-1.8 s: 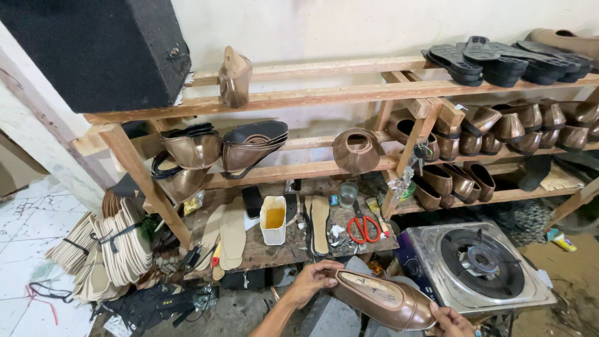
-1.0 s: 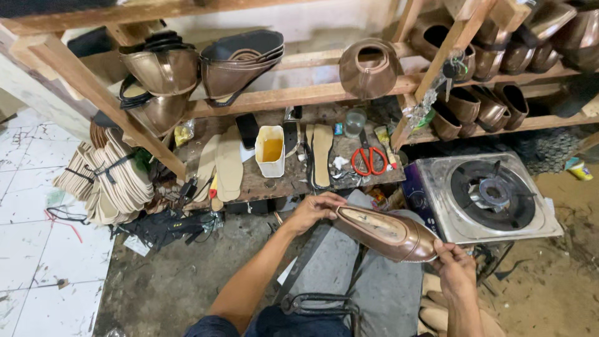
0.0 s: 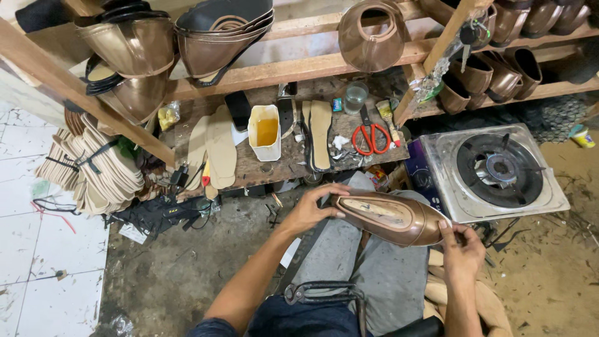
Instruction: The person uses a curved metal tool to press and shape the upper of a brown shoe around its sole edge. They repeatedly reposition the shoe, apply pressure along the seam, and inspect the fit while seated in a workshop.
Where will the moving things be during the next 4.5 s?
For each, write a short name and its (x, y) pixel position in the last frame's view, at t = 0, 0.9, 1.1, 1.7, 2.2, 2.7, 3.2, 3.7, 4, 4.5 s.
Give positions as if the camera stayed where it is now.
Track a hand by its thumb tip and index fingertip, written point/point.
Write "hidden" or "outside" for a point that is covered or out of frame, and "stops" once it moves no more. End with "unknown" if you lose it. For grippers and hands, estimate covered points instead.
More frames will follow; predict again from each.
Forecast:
brown shoe upper: (393, 220) (510, 143) (534, 120) (533, 199) (477, 228) (485, 232) (494, 232) (512, 237) (513, 239) (469, 246)
wooden shoe last: (382, 213) (401, 220) (404, 222) (390, 218) (390, 218) (390, 218) (390, 218) (390, 218) (390, 218) hidden
black charger with cable: (180, 175) (180, 175) (180, 175) (180, 175) (180, 175) (181, 175) (191, 120) (207, 113) (202, 114) (201, 114)
left hand: (338, 218)/(345, 196) (446, 146)/(442, 139) (497, 125)/(490, 114) (512, 199)/(511, 189) (233, 202)/(213, 181) (173, 190)/(171, 178) (173, 117)/(177, 123) (197, 113)/(196, 116) (196, 124)/(187, 125) (361, 213)/(363, 204)
right hand: (445, 224)/(450, 228) (400, 247)/(398, 240) (399, 244)/(397, 239) (480, 257)/(494, 235) (453, 253)/(456, 234) (459, 253)/(467, 235) (467, 254)/(471, 242) (480, 264)/(488, 245) (483, 256)/(490, 241) (403, 253)/(417, 218)

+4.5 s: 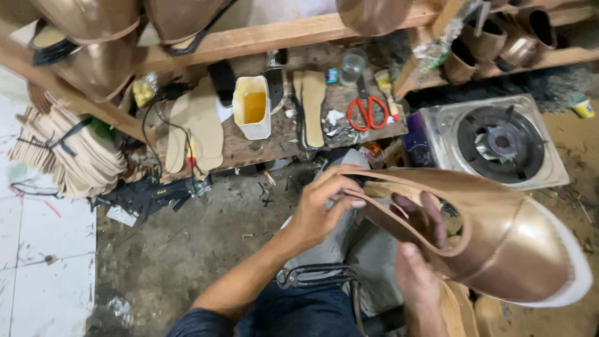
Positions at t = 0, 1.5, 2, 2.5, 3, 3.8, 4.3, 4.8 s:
brown shoe upper: (473, 234) (385, 206) (392, 212) (389, 212) (388, 213) (379, 210) (363, 204) (416, 171)
wooden shoe last: hidden (370, 201) (386, 213) (382, 216) (381, 216) (366, 205) (359, 189) (418, 170)
black metal lasting pincers: (314, 276) (314, 276) (314, 276) (314, 276) (314, 276) (314, 276) (314, 276) (298, 274)
left hand: (359, 201)/(361, 191) (323, 198)/(330, 182) (340, 208)/(351, 191) (341, 216)/(350, 194) (337, 216)/(345, 195) (317, 200)/(326, 186) (408, 243)/(431, 216) (430, 162)/(436, 136)
right hand: (402, 240)/(416, 203) (435, 215)/(437, 218) (447, 228)/(446, 228) (441, 226)/(440, 227) (439, 227)/(441, 228) (431, 221)/(431, 223) (435, 228)/(426, 225) (299, 290)/(303, 259)

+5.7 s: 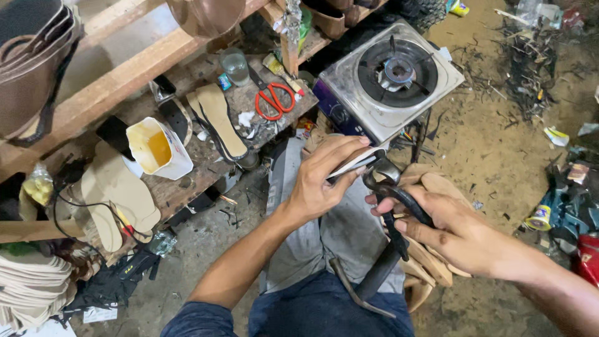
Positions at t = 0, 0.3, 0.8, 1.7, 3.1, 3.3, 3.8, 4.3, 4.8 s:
brown shoe upper: (356, 162) (349, 188) (351, 157) (348, 162) (331, 126) (332, 129) (311, 117) (317, 119) (329, 132)
wooden shoe last: (354, 167) (327, 164) (322, 157) (312, 144) (326, 123) (327, 132) (309, 118) (316, 124) (322, 136)
black metal lasting pincers: (395, 198) (415, 239) (398, 175) (404, 190) (342, 137) (342, 138) (367, 94) (339, 51) (351, 152)
left hand: (355, 171)/(363, 144) (360, 205)/(379, 184) (357, 164)/(368, 135) (354, 166)/(369, 141) (328, 131)/(333, 96) (325, 127)/(335, 100) (309, 96)/(306, 68) (314, 106)/(318, 73) (322, 130)/(331, 102)
right hand: (400, 227)/(384, 211) (409, 255)/(393, 242) (393, 189)/(403, 190) (384, 207)/(384, 188) (338, 155)/(349, 154) (335, 150)/(347, 144) (341, 119)/(361, 103) (308, 91)/(339, 64) (348, 166)/(345, 157)

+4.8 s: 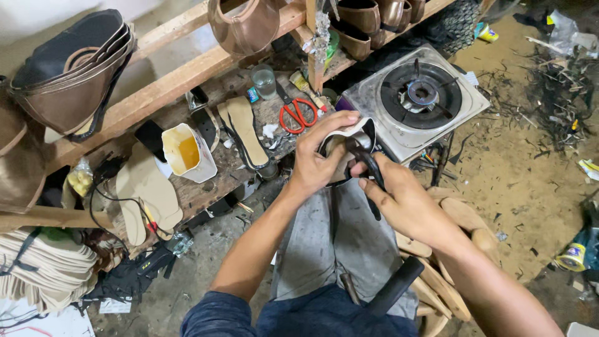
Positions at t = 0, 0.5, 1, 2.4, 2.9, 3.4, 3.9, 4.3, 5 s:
brown shoe upper: (348, 148) (348, 153) (340, 158) (334, 212) (334, 216) (333, 214) (349, 184) (323, 169) (349, 270)
wooden shoe last: (341, 152) (338, 158) (333, 165) (332, 212) (332, 216) (332, 215) (364, 196) (328, 168) (351, 292)
black metal lasting pincers: (368, 168) (361, 165) (350, 164) (343, 171) (343, 176) (333, 303) (333, 303) (333, 303) hidden
left hand: (342, 146)/(352, 120) (339, 153)/(353, 126) (341, 134)/(353, 120) (336, 187)/(337, 162) (339, 188)/(341, 162) (331, 195)/(331, 162) (339, 195)/(330, 166) (308, 156)/(316, 149) (336, 290)/(326, 232)
right hand: (364, 182)/(362, 173) (351, 182)/(366, 166) (349, 182)/(360, 173) (346, 186)/(355, 183) (349, 183)/(358, 183) (392, 223)/(392, 208) (376, 239)/(388, 212) (384, 223)/(381, 201) (377, 243)/(375, 240)

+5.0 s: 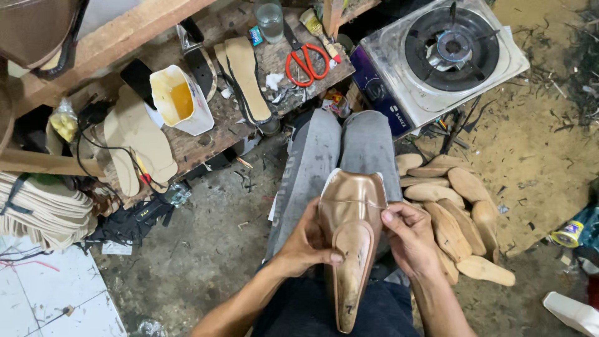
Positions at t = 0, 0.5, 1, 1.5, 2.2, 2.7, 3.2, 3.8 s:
brown shoe upper: (352, 239) (352, 251) (350, 232) (343, 134) (335, 144) (338, 135) (344, 130) (345, 132)
wooden shoe last: (352, 260) (350, 277) (354, 254) (343, 133) (318, 124) (316, 119) (313, 121) (363, 132)
black metal lasting pincers: hidden hidden hidden (319, 268) (382, 189) (387, 157) (389, 147) (414, 144)
left hand: (338, 259)/(331, 198) (321, 217)/(324, 222) (320, 193)/(372, 195) (374, 137)/(364, 97) (355, 159)/(366, 129) (352, 144)/(367, 118) (383, 123)/(381, 110) (372, 136)/(388, 110)
right hand: (384, 213)/(381, 210) (388, 228)/(392, 226) (386, 199)/(377, 195) (314, 275)/(317, 257) (376, 199)/(373, 189) (376, 163)/(384, 163) (381, 159)/(390, 153) (414, 147)/(401, 148)

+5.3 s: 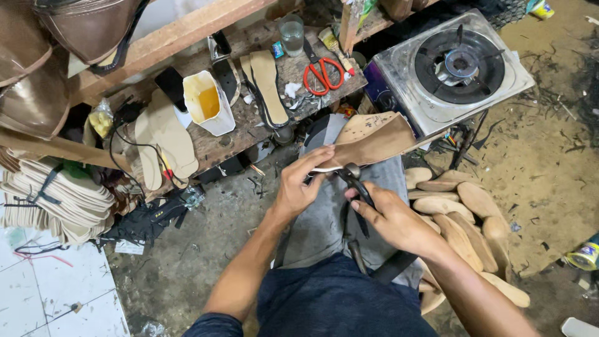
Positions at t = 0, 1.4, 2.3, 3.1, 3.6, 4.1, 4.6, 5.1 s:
brown shoe upper: (370, 147) (360, 134) (364, 141) (342, 142) (369, 145) (499, 44) (504, 36) (501, 54)
wooden shoe last: (365, 129) (363, 129) (362, 123) (346, 160) (380, 161) (495, 48) (496, 41) (496, 54)
black metal lasting pincers: (358, 192) (347, 164) (330, 209) (330, 243) stops
left hand: (327, 172)/(330, 151) (328, 153)/(326, 130) (324, 168)/(325, 134) (337, 169)/(337, 149) (353, 173)/(355, 142) (344, 174)/(352, 160) (341, 174)/(349, 159) (340, 173)/(347, 158)
right hand: (354, 202)/(350, 196) (346, 176)/(355, 169) (333, 218)/(340, 212) (342, 204)/(365, 188) (368, 191)/(390, 163) (501, 80)/(499, 49) (510, 57)/(509, 45) (534, 47)/(497, 51)

